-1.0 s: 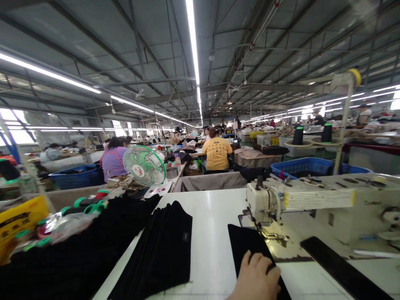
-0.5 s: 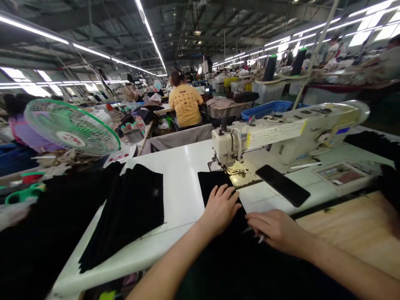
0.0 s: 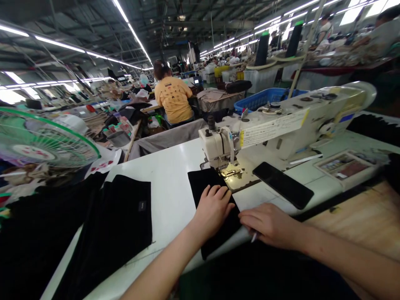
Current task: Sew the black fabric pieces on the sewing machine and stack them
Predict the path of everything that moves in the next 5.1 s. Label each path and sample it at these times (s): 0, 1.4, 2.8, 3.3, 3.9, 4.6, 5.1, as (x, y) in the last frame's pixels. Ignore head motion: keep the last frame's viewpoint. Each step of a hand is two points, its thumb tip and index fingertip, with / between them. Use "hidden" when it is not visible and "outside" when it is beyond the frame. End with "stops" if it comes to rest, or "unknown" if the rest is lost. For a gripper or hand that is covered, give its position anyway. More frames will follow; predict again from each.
black fabric piece with label: (212, 208) (199, 172) hidden hidden (125, 220) stops
black fabric piece with label: hidden hidden hidden outside outside (256, 263) (265, 266)
small thread snips: (252, 233) hidden hidden hidden hidden hidden (281, 227)
left hand: (233, 204)/(233, 194) (217, 179)/(217, 180) unknown
right hand: (252, 223)/(244, 226) (229, 185)/(226, 185) (244, 214)/(238, 212) outside outside (251, 245)/(255, 234) (251, 235)/(266, 236)

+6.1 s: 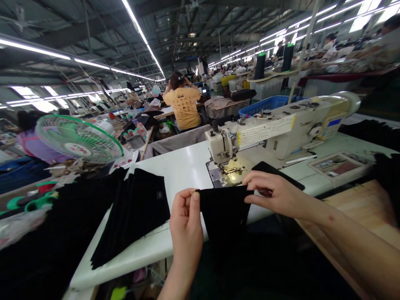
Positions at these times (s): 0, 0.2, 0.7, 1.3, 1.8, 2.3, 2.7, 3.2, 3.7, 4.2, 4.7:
black fabric piece with label: (225, 218) (222, 219) (230, 214) (224, 225) (225, 213) (224, 212) (224, 211) (223, 204) (222, 202) (218, 202) (216, 203)
small thread snips: (264, 193) (263, 187) (242, 192) (238, 196) (237, 197) hidden hidden hidden (228, 242) (226, 248) (231, 255)
left hand: (197, 193)/(197, 194) (190, 195)/(190, 197) (211, 191)/(213, 183) (216, 175)/(216, 179) (219, 172)/(220, 174) (219, 171)/(219, 175) (218, 171)/(218, 174) (205, 199)/(205, 193) (222, 242)/(221, 244) (218, 243)/(217, 250) (216, 241)/(217, 247)
right hand: (245, 198)/(250, 199) (243, 190)/(240, 190) (232, 191)/(220, 171) (233, 203)/(227, 190) (238, 196)/(229, 192) (237, 195)/(229, 191) (235, 194)/(228, 190) (236, 208)/(228, 201) (225, 235)/(214, 227) (223, 236)/(212, 232) (227, 240)/(215, 237)

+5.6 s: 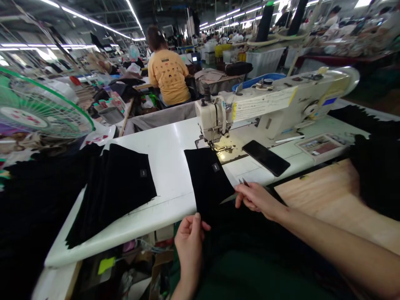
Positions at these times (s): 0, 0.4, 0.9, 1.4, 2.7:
black fabric piece with label: (209, 181) (208, 179) (209, 174) (205, 173) (195, 144)
small thread snips: (244, 184) (242, 183) (240, 190) (237, 198) hidden
left hand: (200, 213)/(203, 227) (211, 208)/(204, 201) (227, 192)/(228, 195) (223, 176)/(222, 165) (210, 157)/(212, 155)
right hand: (234, 189)/(236, 196) (232, 189)/(236, 197) (238, 191)/(233, 187) (236, 192)/(231, 193) (218, 158)/(216, 159)

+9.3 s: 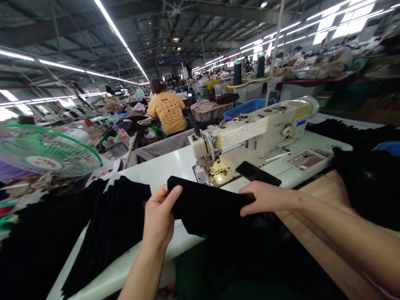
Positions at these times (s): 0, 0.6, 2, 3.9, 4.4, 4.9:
black fabric piece with label: (216, 210) (222, 221) (243, 230) (201, 206) (202, 210) (210, 234)
small thread snips: hidden (252, 185) (250, 192) hidden hidden (250, 208)
left hand: (186, 187)/(183, 189) (187, 203)/(174, 191) (227, 199)/(230, 193) (194, 193)/(195, 196) (182, 196)/(189, 199) (183, 192)/(188, 198)
right hand: (240, 214)/(249, 208) (232, 192)/(234, 192) (235, 197)/(237, 201) unknown

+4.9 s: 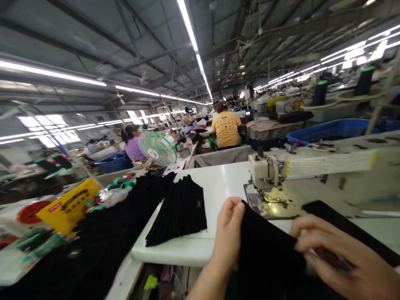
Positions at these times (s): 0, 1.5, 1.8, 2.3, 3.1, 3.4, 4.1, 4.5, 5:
black fabric piece with label: (269, 258) (267, 264) (271, 252) (270, 251) (276, 240) (294, 254) (265, 249) (264, 245) (262, 242)
small thread snips: (331, 258) (314, 277) (323, 259) (325, 234) (337, 226) (312, 233) (282, 225) hidden hidden
left hand: (245, 202)/(246, 210) (245, 201)/(246, 207) (247, 207)/(249, 214) (244, 196)/(243, 198) (236, 204)/(233, 201) (284, 220)/(289, 221) (258, 197)/(257, 200) stops
right hand: (304, 250)/(303, 258) (292, 255)/(278, 249) (298, 236)/(280, 231) (298, 235)/(311, 241) (302, 214)/(298, 204) (291, 230)/(280, 209) (273, 230)/(283, 238) (275, 228)/(268, 221) (274, 225)/(267, 217)

